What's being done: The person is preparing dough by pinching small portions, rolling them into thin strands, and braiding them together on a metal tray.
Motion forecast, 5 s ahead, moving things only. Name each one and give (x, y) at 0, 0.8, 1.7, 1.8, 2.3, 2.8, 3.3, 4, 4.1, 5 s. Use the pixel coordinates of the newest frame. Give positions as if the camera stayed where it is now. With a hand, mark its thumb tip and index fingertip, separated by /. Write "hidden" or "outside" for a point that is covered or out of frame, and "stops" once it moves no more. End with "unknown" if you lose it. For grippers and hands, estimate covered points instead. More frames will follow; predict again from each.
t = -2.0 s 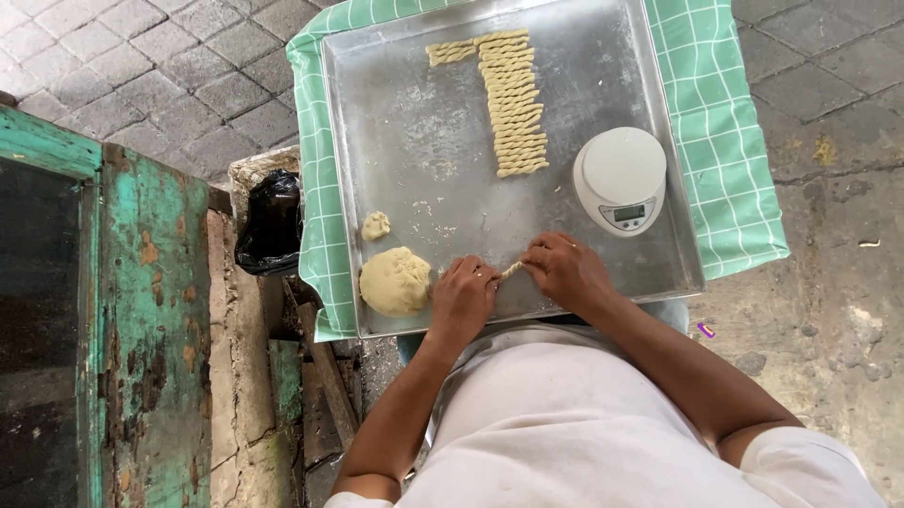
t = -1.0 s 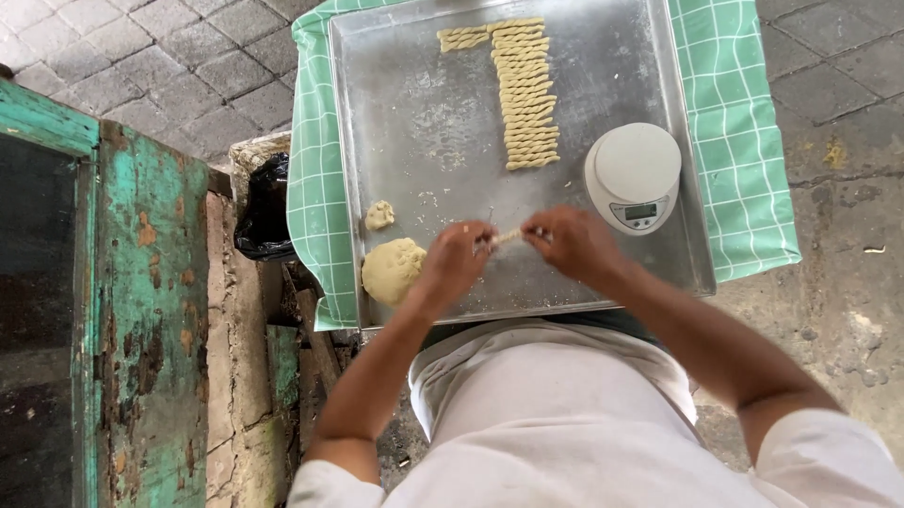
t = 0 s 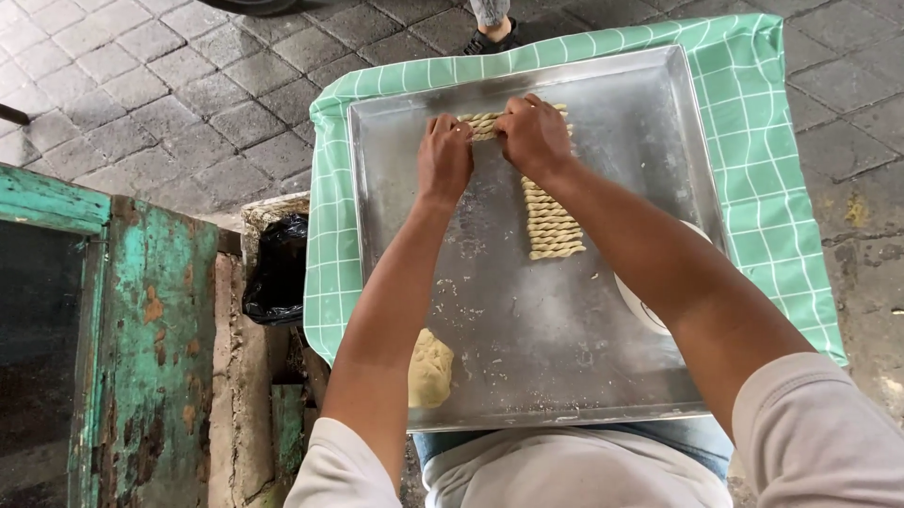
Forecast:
small dough lump: (395, 303) (395, 303) (406, 304) (407, 304) (413, 304) hidden hidden (537, 339) (541, 343) (542, 352)
left hand: (466, 141)/(465, 141) (450, 172)/(448, 154) (419, 323)/(401, 295) (410, 323)/(402, 289) (414, 312)/(412, 296) (536, 342)/(544, 348) (548, 350)/(556, 342) (535, 339)/(526, 309) (548, 351)/(535, 315) (558, 357)/(544, 328)
right hand: (500, 130)/(499, 137) (490, 179)/(489, 174) (542, 405)/(538, 388) (542, 405)/(538, 388) (546, 404)/(539, 386) (537, 382)/(526, 341) (549, 351)/(536, 334) (552, 340)/(549, 333) stops

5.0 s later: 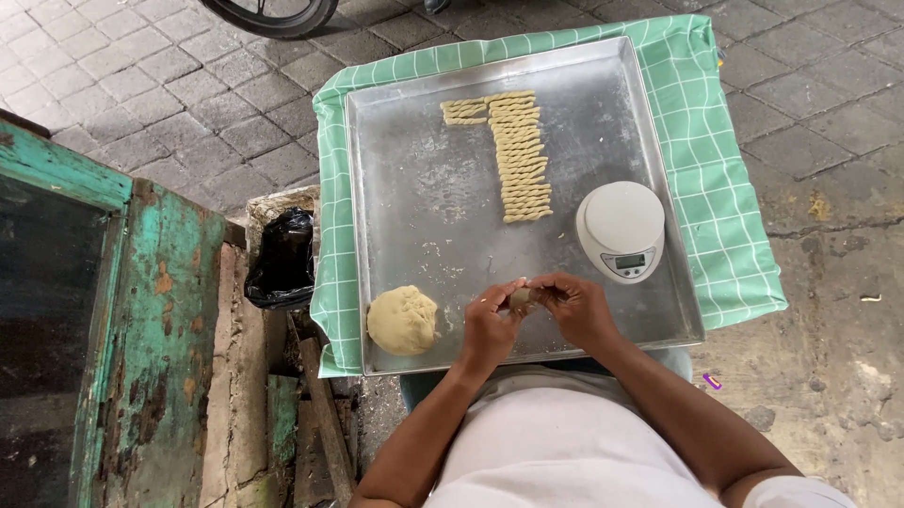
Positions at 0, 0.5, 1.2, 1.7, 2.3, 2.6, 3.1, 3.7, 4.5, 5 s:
small dough lump: (520, 296) (508, 296) hidden hidden (452, 313) (452, 313) (452, 313) (452, 313) (455, 315) (464, 317)
tiny dough piece: hidden hidden (540, 274) (535, 277) (517, 293) (517, 293) (518, 291) (519, 295) (582, 248) (622, 217)
left hand: (534, 302)/(522, 278) (514, 291)/(518, 294) (505, 309)/(506, 309) (476, 312)/(482, 294) (513, 297)/(512, 293) (513, 296)/(512, 279) (517, 297)/(517, 290) (521, 298)/(521, 294) (463, 305)/(465, 301) (450, 319)/(461, 303)
right hand: (533, 290)/(530, 283) (519, 300)/(518, 290) (543, 278)/(539, 270) (535, 283)/(534, 272) (518, 299)/(519, 281) (526, 292)/(524, 279) (526, 290)/(523, 281) (526, 296)/(525, 288) (631, 212)/(626, 210) (677, 212)/(677, 202)

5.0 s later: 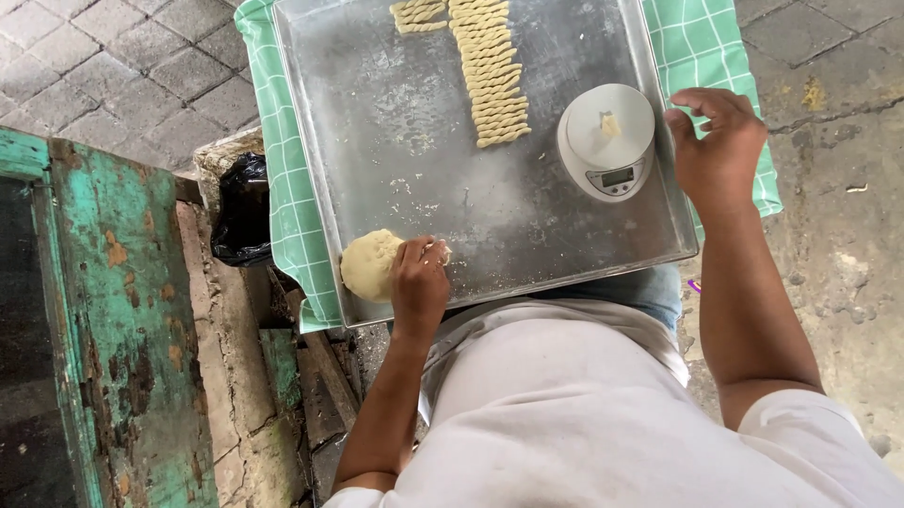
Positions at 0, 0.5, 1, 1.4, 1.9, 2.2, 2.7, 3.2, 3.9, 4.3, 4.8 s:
tiny dough piece: (610, 126) (610, 126) (610, 126) (608, 125) (530, 201) (505, 238) (503, 235) (510, 233) (500, 243) hidden hidden
left hand: (429, 259)/(438, 242) (442, 257)/(442, 239) (441, 257)/(441, 238) (444, 249)/(441, 230) (512, 244)/(498, 218) (504, 243)/(503, 231) (504, 230)/(511, 235) (504, 235)/(515, 227) (508, 233)/(519, 235) (510, 238)/(520, 236) (505, 235)/(514, 240)
right hand: (672, 112)/(672, 100) (684, 113)/(686, 104) (658, 122)/(664, 104) (611, 129)/(609, 118) (539, 201)/(534, 187) (515, 229)/(508, 217) (506, 242)/(501, 221) (508, 229)/(498, 218) (502, 252)/(495, 229) (508, 237)/(490, 231) (500, 253)/(498, 230)

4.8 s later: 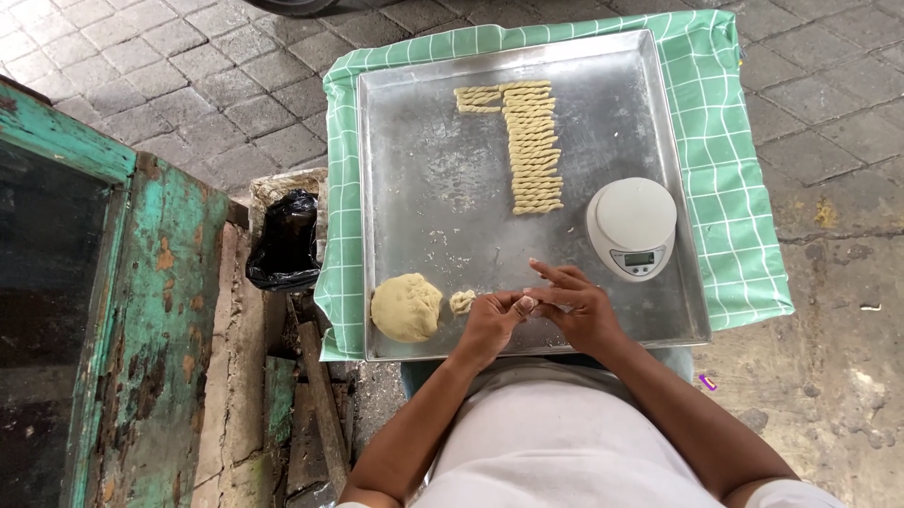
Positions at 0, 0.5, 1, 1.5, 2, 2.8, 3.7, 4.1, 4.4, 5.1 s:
tiny dough piece: hidden hidden hidden hidden (527, 301) (545, 286) hidden hidden hidden hidden
left hand: (533, 295)/(540, 302) (535, 303)/(541, 304) (533, 300)/(543, 304) (536, 304)/(540, 298) (531, 296)/(540, 310) (463, 313)/(476, 295) (401, 208)/(387, 186) (395, 200)/(368, 172) (394, 200)/(369, 173) (396, 200)/(373, 179)
right hand: (527, 312)/(528, 290) (533, 307)/(515, 290) (529, 310)/(527, 292) (532, 306)/(520, 285) (532, 305)/(532, 293) (541, 288)/(540, 281) (530, 290)/(525, 286) (485, 292)/(486, 251) (437, 256)/(433, 212) (439, 259)/(443, 210)

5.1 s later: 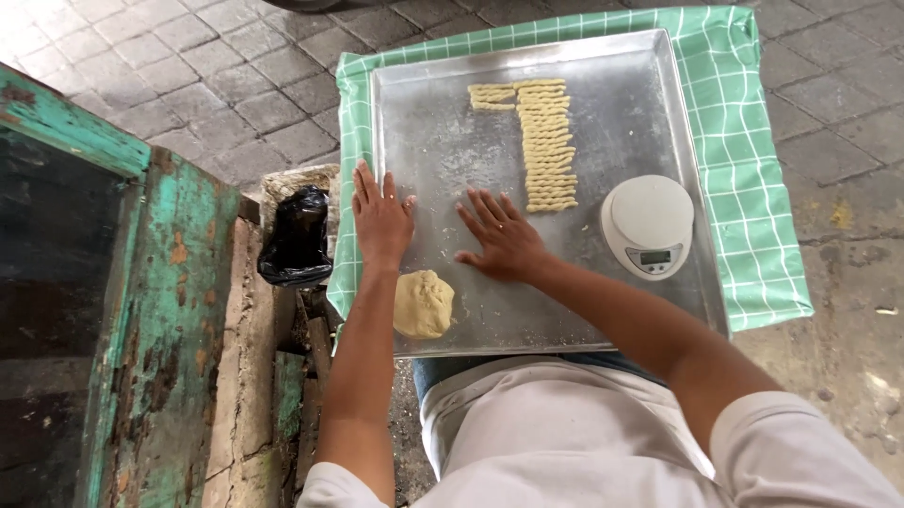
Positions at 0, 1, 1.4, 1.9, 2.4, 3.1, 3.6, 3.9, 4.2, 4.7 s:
right hand: (453, 256)/(457, 207) (468, 283)/(470, 230) (466, 282)/(466, 229) (478, 304)/(486, 246) (448, 259)/(459, 204) (451, 253)/(464, 201) (469, 276)/(476, 222) (485, 299)/(486, 244) (460, 269)/(465, 215) (484, 296)/(479, 245)

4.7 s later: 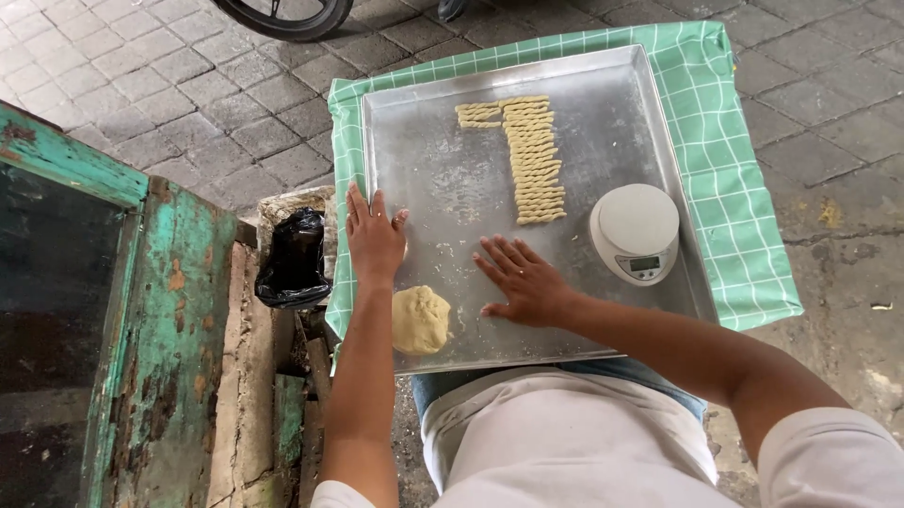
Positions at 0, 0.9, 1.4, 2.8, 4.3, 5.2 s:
left hand: (403, 209)/(379, 194) (404, 209)/(376, 193) (406, 209)/(376, 192) (404, 209)/(376, 191) (502, 292)/(488, 242) (513, 320)/(501, 281)
right hand: (478, 309)/(471, 258) (461, 307)/(457, 249) (468, 316)/(463, 258) (455, 311)/(447, 252) (490, 272)/(480, 245) (518, 318)/(508, 279)

